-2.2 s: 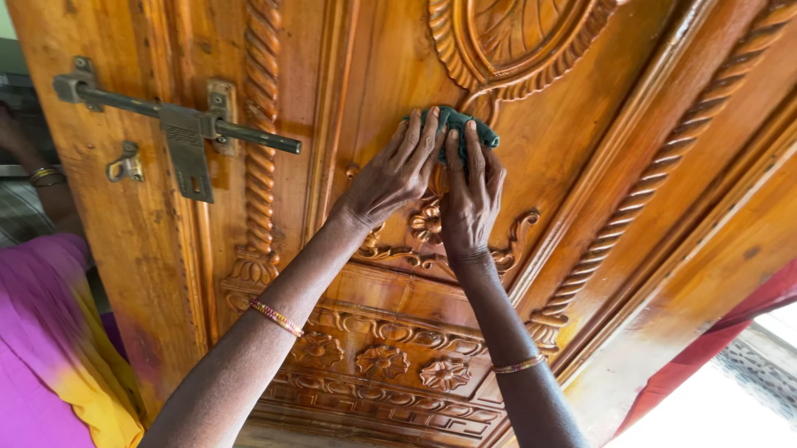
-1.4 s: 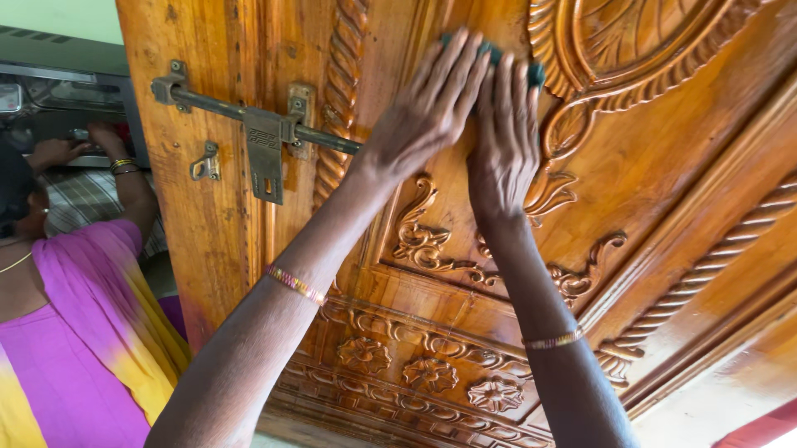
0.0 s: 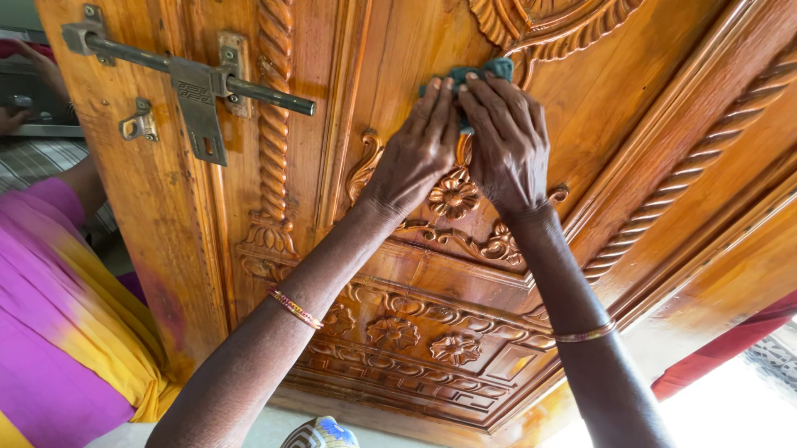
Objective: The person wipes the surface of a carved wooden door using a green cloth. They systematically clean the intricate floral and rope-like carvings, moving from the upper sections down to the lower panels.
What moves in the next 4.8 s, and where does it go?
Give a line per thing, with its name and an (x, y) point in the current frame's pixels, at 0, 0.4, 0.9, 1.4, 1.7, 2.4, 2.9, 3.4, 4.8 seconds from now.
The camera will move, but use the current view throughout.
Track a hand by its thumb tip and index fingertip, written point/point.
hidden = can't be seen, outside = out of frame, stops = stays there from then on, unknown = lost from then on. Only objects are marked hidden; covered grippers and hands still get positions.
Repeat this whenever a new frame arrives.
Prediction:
green cloth: (471, 85) (482, 108) (504, 157) (467, 220) (448, 219) (414, 163) (405, 209) (454, 249) (595, 199)
left hand: (441, 122)/(453, 97) (447, 153)/(476, 118) (463, 196)/(487, 170) (435, 245)/(455, 221) (410, 237)/(426, 216) (382, 182)/(395, 164) (376, 231)/(386, 212) (424, 270)/(434, 252) (552, 217)/(588, 202)
right hand: (470, 106)/(461, 84) (471, 143)/(488, 109) (479, 191)/(503, 164) (465, 246)/(468, 224) (446, 237)/(439, 220) (423, 196)/(405, 164) (413, 241)/(400, 215) (463, 275)/(450, 254) (590, 220)/(590, 201)

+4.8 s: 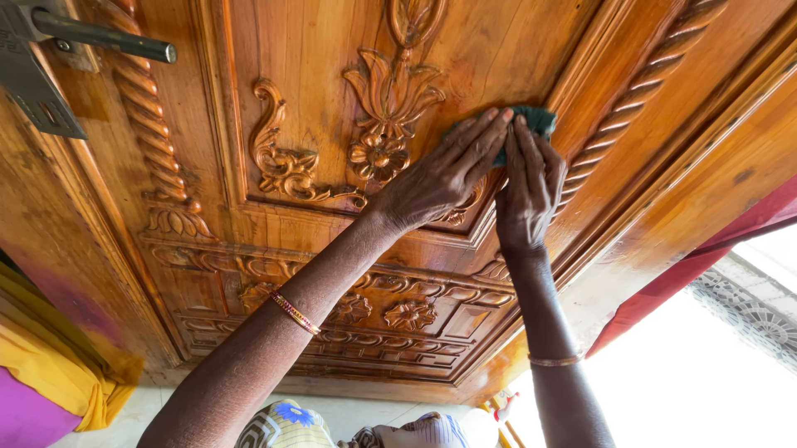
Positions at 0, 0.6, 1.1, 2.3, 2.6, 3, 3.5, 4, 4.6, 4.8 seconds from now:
green cloth: (517, 127) (478, 220) (433, 228) (267, 195) (263, 127) (238, 129) (252, 182) (283, 168) outside outside
left hand: (475, 153)/(508, 131) (446, 226)/(475, 217) (405, 252)/(425, 229) (235, 223)/(248, 197) (223, 148)/(233, 124) (211, 165)/(213, 134) (225, 219)/(227, 193) (265, 200)/(260, 178) (220, 10)/outside outside
right hand: (513, 153)/(511, 130) (488, 247)/(482, 227) (443, 253)/(439, 232) (289, 232)/(262, 195) (287, 169)/(250, 127) (256, 176)/(216, 127) (264, 220)/(232, 187) (307, 194)/(274, 169) (287, 10)/outside outside

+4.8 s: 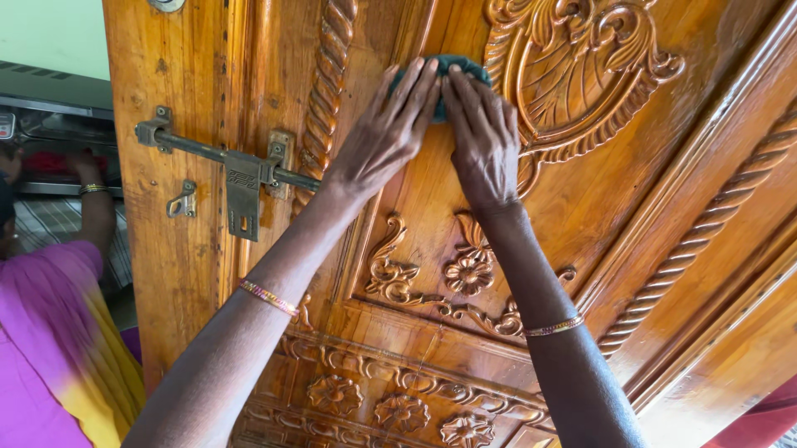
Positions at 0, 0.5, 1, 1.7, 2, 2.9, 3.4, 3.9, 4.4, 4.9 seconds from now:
green cloth: (442, 77) (441, 129) (486, 97) outside (648, 16) (484, 343) (532, 387) (473, 376) (439, 369) (384, 352)
left hand: (411, 112)/(433, 81) (412, 162)/(426, 137) (448, 133)/(463, 99) outside (578, 67)/(611, 26) (462, 369)/(473, 349) (507, 405)/(517, 389) (458, 397)/(468, 379) (418, 381)/(432, 364) (367, 371)/(375, 348)
right hand: (466, 119)/(452, 83) (455, 164)/(443, 133) (501, 130)/(486, 93) outside (644, 78)/(638, 35) (501, 380)/(488, 348) (542, 421)/(534, 391) (485, 406)/(483, 370) (450, 395)/(441, 361) (395, 377)/(384, 345)

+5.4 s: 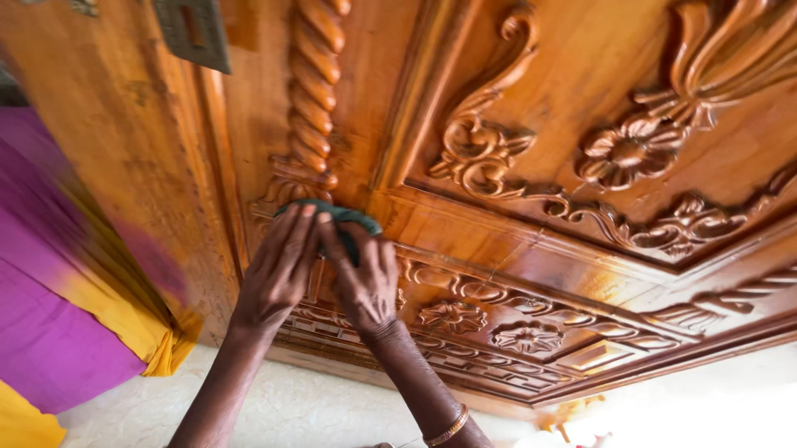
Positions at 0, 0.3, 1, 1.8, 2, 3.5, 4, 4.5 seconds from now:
green cloth: (334, 220) (312, 240) (306, 243) (374, 266) (379, 273) (514, 325) (549, 342) (583, 353)
left hand: (314, 242)/(319, 219) (285, 268)/(290, 240) (292, 271)/(296, 248) (358, 290)/(363, 270) (367, 300)/(373, 279) (492, 345)/(514, 325) (524, 360)/(543, 342) (557, 372)/(579, 355)
right hand: (351, 256)/(330, 222) (322, 277)/(296, 242) (321, 278)/(300, 247) (381, 292)/(367, 267) (388, 298)/(374, 275) (508, 344)/(519, 326) (539, 358)/(557, 342) (569, 369)/(591, 356)

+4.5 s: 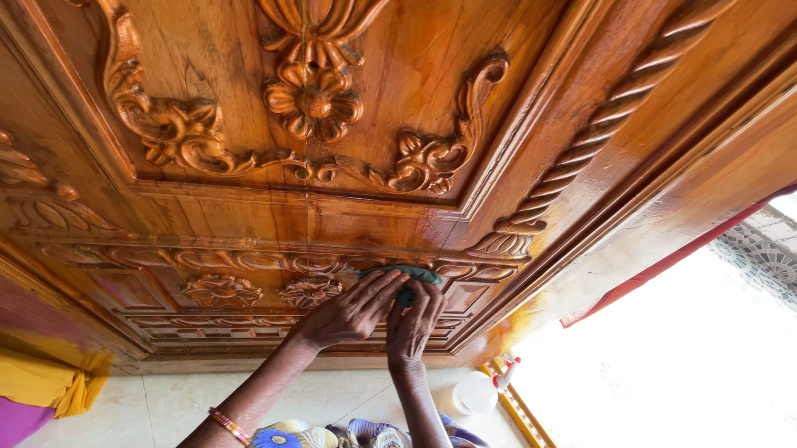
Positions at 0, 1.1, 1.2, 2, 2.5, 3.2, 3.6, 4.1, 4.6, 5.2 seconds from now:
green cloth: (406, 277) (478, 292) (483, 295) (445, 303) (455, 282) (411, 279) (399, 277) (378, 269) (353, 266) (306, 263)
left hand: (384, 301)/(397, 281) (454, 310)/(480, 287) (452, 311)/(480, 287) (420, 316)/(446, 292) (424, 304)/(449, 280) (394, 302)/(410, 277) (383, 301)/(396, 276) (361, 293)/(377, 267) (341, 293)/(350, 265) (297, 291)/(307, 267)
right hand: (402, 296)/(414, 278) (485, 311)/(494, 283) (488, 315)/(496, 286) (448, 324)/(458, 296) (441, 306)/(456, 282) (415, 300)/(422, 280) (400, 297)/(408, 278) (382, 290)/(389, 270) (361, 287)/(364, 267) (327, 284)/(320, 264)

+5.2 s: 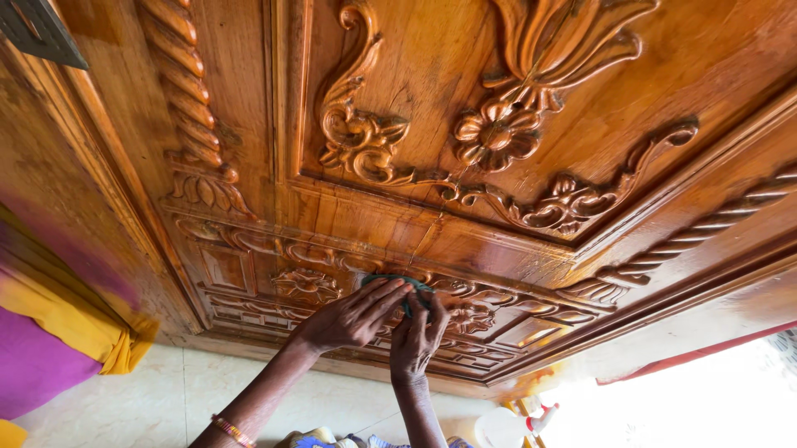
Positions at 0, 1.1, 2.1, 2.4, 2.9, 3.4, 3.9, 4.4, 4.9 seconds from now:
green cloth: (401, 286) (342, 244) (218, 185) (258, 215) (269, 220) (311, 232) (348, 237) (394, 241) (437, 243)
left hand: (387, 311)/(403, 291) (322, 274)/(333, 248) (209, 220)/(202, 194) (249, 241)/(249, 218) (259, 242)/(261, 219) (297, 255)/(303, 233) (332, 264)/(338, 240) (374, 265)/(384, 243) (412, 269)/(426, 243)
right hand: (415, 310)/(414, 290) (357, 287)/(351, 246) (239, 214)/(208, 189) (277, 244)/(252, 214) (299, 248)/(269, 216) (337, 265)/(315, 231) (371, 278)/(352, 238) (412, 286)/(402, 244) (446, 283)/(447, 245)

